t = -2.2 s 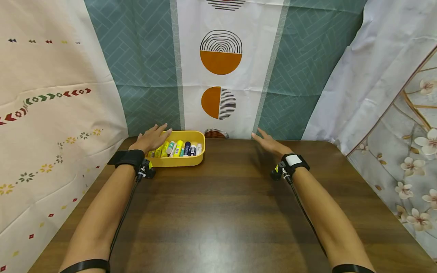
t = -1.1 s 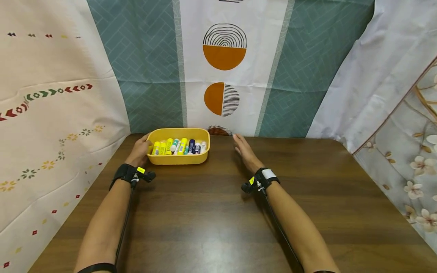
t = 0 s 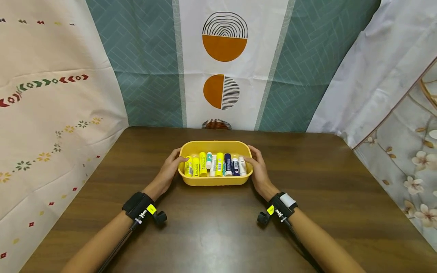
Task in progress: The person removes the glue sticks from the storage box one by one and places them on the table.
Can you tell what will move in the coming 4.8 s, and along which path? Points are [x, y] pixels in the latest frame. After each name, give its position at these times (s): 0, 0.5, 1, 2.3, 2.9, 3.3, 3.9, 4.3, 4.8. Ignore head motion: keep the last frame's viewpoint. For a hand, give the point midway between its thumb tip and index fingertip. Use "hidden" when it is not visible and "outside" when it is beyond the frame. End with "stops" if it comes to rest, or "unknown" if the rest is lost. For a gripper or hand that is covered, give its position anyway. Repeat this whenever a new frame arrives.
yellow plastic storage box: [216, 163] [222, 172] stops
yellow glue stick: [220, 164] [226, 173] [226, 174] [231, 175] [238, 172] [245, 169] [256, 166] [267, 163] [268, 174]
large navy glue stick with white base: [228, 164] [234, 174] stops
smaller dark blue glue stick: [236, 166] [242, 178] [244, 183] stops
small green and white glue stick: [224, 169] [230, 180] stops
left hand: [183, 153] [189, 157] stops
right hand: [244, 152] [252, 156] [254, 150] [226, 176] [233, 171] [240, 168] [251, 165] [263, 162] [263, 170]

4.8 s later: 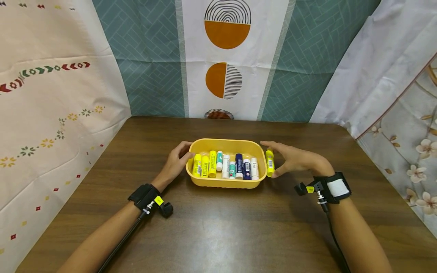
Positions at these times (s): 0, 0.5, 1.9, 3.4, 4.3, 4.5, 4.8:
yellow glue stick: [270, 163] [266, 169] [266, 180] stops
right hand: [265, 159] [258, 161] [259, 150] [237, 164] stops

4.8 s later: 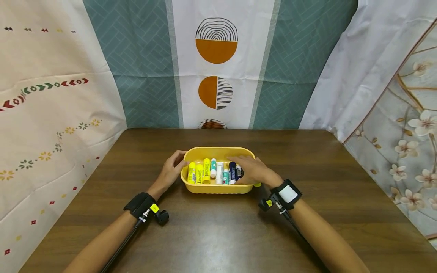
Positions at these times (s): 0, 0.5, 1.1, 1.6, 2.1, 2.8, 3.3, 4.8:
large navy glue stick with white base: [232, 172] [232, 170] [241, 165] [242, 164] [249, 159] [256, 158] [259, 160] [260, 171]
right hand: [229, 171] [228, 170] [236, 162] [238, 161] [245, 158] [252, 156] [255, 159] [256, 172]

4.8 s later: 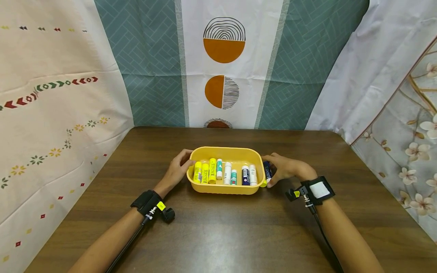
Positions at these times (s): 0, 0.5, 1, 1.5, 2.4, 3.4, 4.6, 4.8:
large navy glue stick with white base: [268, 171] [268, 171] [280, 163] stops
right hand: [261, 172] [261, 172] [261, 167] [262, 160] [246, 161] [239, 174] stops

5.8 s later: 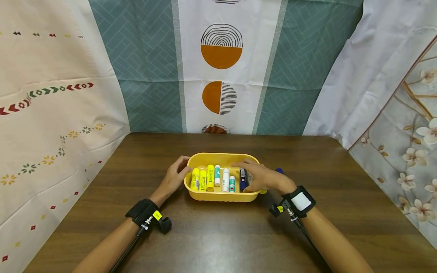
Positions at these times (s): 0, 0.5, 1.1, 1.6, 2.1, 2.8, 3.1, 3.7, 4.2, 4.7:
smaller dark blue glue stick: [244, 180] [243, 178] [251, 172] [263, 169] [272, 170] [273, 179] [271, 180] [271, 184] [273, 194] [273, 194]
right hand: [236, 179] [236, 177] [242, 170] [253, 166] [260, 165] [262, 172] [261, 174] [259, 175] [257, 171] [257, 167]

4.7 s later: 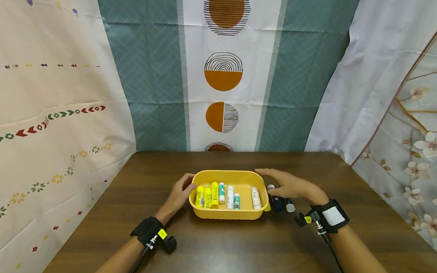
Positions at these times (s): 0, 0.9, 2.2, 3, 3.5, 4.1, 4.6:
small green and white glue stick: [236, 201] [236, 201] [239, 201] [239, 202] [241, 200] [243, 187] [251, 173]
right hand: [260, 181] [242, 195] [230, 199] [233, 198] [235, 195] [240, 186] [248, 171]

